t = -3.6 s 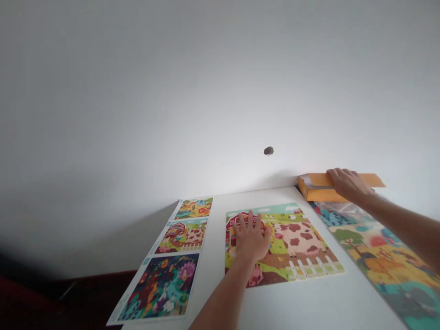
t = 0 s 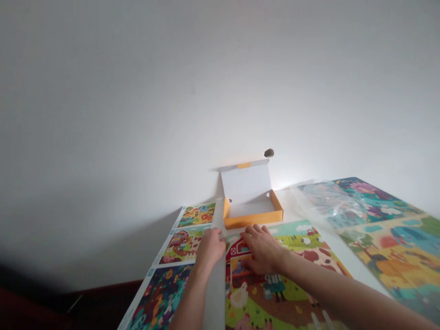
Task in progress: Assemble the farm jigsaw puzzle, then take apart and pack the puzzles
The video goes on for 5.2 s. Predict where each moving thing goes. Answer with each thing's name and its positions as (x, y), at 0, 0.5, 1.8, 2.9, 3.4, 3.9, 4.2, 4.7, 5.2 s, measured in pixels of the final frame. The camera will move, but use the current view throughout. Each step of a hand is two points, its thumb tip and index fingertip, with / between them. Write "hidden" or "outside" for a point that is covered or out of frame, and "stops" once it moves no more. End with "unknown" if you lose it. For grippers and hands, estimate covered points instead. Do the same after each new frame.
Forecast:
stack of barn and sky puzzle pieces: (232, 238) (234, 238) (233, 233) (223, 222) (241, 233) (227, 232) (233, 237) (237, 245) (241, 246)
left hand: (222, 237)/(222, 234) (229, 245)/(229, 237) (232, 228)/(231, 227) (224, 222)/(221, 219) (246, 238)/(246, 231) (231, 232)/(231, 229) (237, 241)/(239, 240) (245, 259)/(249, 245) (247, 255)/(248, 247)
right hand: (243, 264)/(243, 241) (243, 248)/(239, 235) (245, 235)/(244, 234) (245, 238)/(242, 233) (245, 233)/(249, 227) (246, 261)/(246, 248) (249, 255)/(246, 249) (249, 252)/(248, 247) (263, 246)/(251, 240)

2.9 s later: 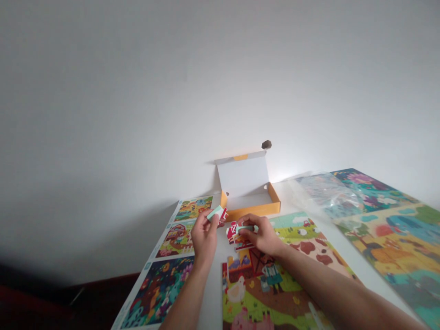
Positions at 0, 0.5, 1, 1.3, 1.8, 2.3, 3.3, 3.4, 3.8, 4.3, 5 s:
stack of barn and sky puzzle pieces: (219, 215) (237, 226) (223, 226) (229, 230) (234, 238) (237, 239) (234, 235) (232, 231) (236, 239) (239, 236) (249, 238)
left hand: (220, 215)/(216, 212) (242, 230)/(243, 224) (228, 225)/(228, 223) (234, 234)/(235, 233) (241, 251)/(246, 238) (243, 247)/(245, 240) (238, 239)/(236, 234) (235, 233)/(234, 228) (238, 230)/(243, 229) (246, 237)/(244, 234) (254, 238)/(251, 225)
right hand: (241, 231)/(239, 226) (241, 225)/(245, 220) (243, 253)/(243, 240) (245, 247)/(243, 242) (245, 244)/(244, 240) (259, 238)/(247, 233) (257, 263)/(260, 259) (256, 259)/(259, 256) (249, 239)/(249, 241) (253, 217)/(252, 218) (269, 200)/(264, 202)

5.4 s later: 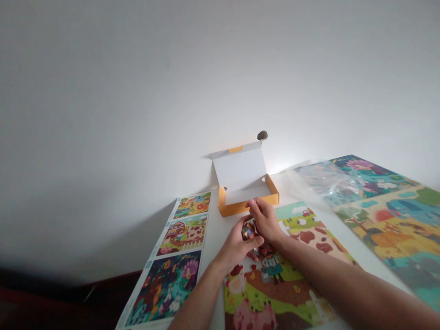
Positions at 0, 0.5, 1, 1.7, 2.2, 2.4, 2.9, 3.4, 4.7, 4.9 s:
farm jigsaw puzzle: (283, 260) (283, 260) (283, 260) (283, 260) (283, 263) (266, 262) (257, 265) stops
stack of barn and sky puzzle pieces: (250, 232) (229, 223) (223, 227) (231, 226) (228, 229) (229, 229) (227, 228) (235, 229) (229, 228) (233, 225)
left hand: (263, 238)/(255, 217) (240, 221)/(235, 208) (234, 227)/(231, 213) (253, 225)/(247, 215) (241, 226)/(237, 209) (241, 226)/(238, 212) (239, 223)/(235, 211) (248, 220)/(244, 217) (242, 216)/(240, 202) (240, 216)/(239, 201)
right hand: (252, 201)/(247, 208) (254, 217)/(247, 212) (258, 237)/(251, 215) (245, 213)/(248, 220) (293, 234)/(276, 206) (282, 235)/(272, 211) (268, 218)/(266, 215) (258, 212)/(256, 212) (251, 215)/(253, 217) (253, 208)/(255, 208)

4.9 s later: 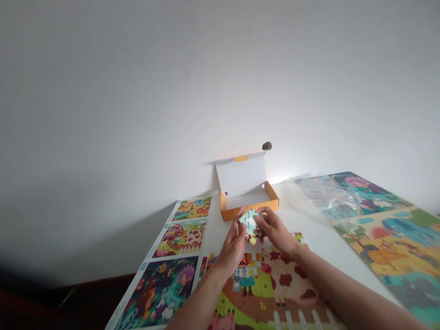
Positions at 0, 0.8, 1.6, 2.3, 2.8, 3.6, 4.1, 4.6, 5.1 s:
orange cardboard puzzle box: (247, 198) (248, 197) (247, 197) (242, 208) stops
farm jigsaw puzzle: (257, 273) (257, 273) (257, 273) (255, 264) (255, 266) (251, 274) (249, 279) (247, 283) (246, 286)
stack of barn and sky puzzle pieces: (250, 225) (272, 187) (261, 202) stops
bunch of cow and grass puzzle pieces: hidden hidden (281, 240) (278, 239) (275, 240) (271, 252) (269, 257) (268, 262) (273, 262)
left hand: (243, 222)/(241, 208) (242, 221)/(233, 207) (236, 208)/(225, 193) (237, 208)/(233, 186) (278, 253)/(275, 248) (270, 237)/(272, 236) (274, 280)/(270, 242) (277, 285)/(268, 251) (275, 270)/(279, 260)
right hand: (257, 216)/(257, 216) (274, 180)/(278, 184) (271, 235)/(282, 234) (272, 229)/(281, 229) (276, 223)/(279, 232) (271, 231)/(275, 232) (276, 244)/(286, 249) (273, 245)/(285, 256) (276, 238)/(287, 251)

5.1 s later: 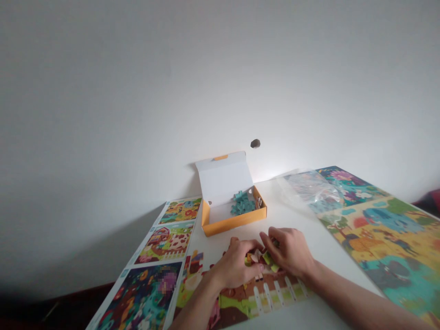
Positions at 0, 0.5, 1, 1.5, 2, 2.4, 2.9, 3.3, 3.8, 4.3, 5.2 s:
farm jigsaw puzzle: (234, 285) (231, 288) (229, 288) (227, 290) (225, 288) (224, 284) stops
stack of barn and sky puzzle pieces: (245, 202) (245, 202) (245, 202) (245, 202) (245, 202) (245, 202) (245, 202) (242, 203) (239, 204) (240, 207) (236, 210)
bunch of cow and grass puzzle pieces: (261, 258) (262, 257) (266, 257) (265, 259) (259, 244) (240, 229) (217, 217) (206, 210) (209, 212) (213, 213) (215, 215)
left hand: (262, 266)/(267, 257) (263, 262)/(265, 259) (260, 257)/(263, 252) (260, 253)/(261, 244) (245, 228)/(244, 225) (229, 219)/(226, 216) (227, 218)/(220, 208) (209, 211)/(197, 207) (208, 208)/(199, 206) (212, 210)/(204, 207) (214, 212)/(207, 206)
right hand: (263, 235)/(274, 247) (264, 232)/(275, 248) (267, 228)/(270, 245) (265, 226)/(274, 248) (266, 211)/(264, 233) (238, 196)/(244, 218) (220, 188)/(223, 209) (252, 189)/(249, 187) (241, 216)/(243, 201) (245, 220)/(246, 210) (245, 212)/(238, 208)

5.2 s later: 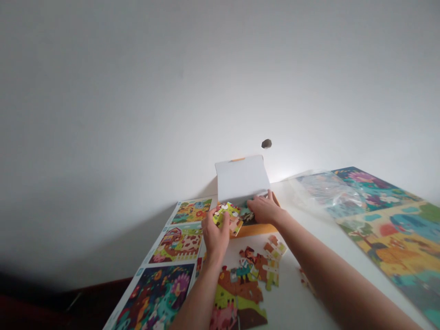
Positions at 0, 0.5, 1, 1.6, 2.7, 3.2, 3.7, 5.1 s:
stack of barn and sky puzzle pieces: (250, 213) (253, 215) (252, 215) (251, 215) (257, 217) (258, 218) (256, 218) hidden
bunch of cow and grass puzzle pieces: (227, 217) (228, 218) (228, 218) (227, 216) (233, 220) (237, 220) stops
left hand: (226, 213)/(218, 207) (226, 213)/(222, 207) (223, 212)/(218, 205) (226, 215)/(219, 207) (225, 219)/(225, 211) (224, 220)/(227, 212) (221, 222)/(225, 216) (219, 217)/(223, 220)
right hand: (257, 215)/(250, 210) (264, 215)/(250, 207) (242, 236)/(237, 217) (257, 204)/(257, 201) (265, 212)/(260, 208) (273, 214)/(264, 212) (271, 201)/(263, 200) (252, 212)/(249, 215)

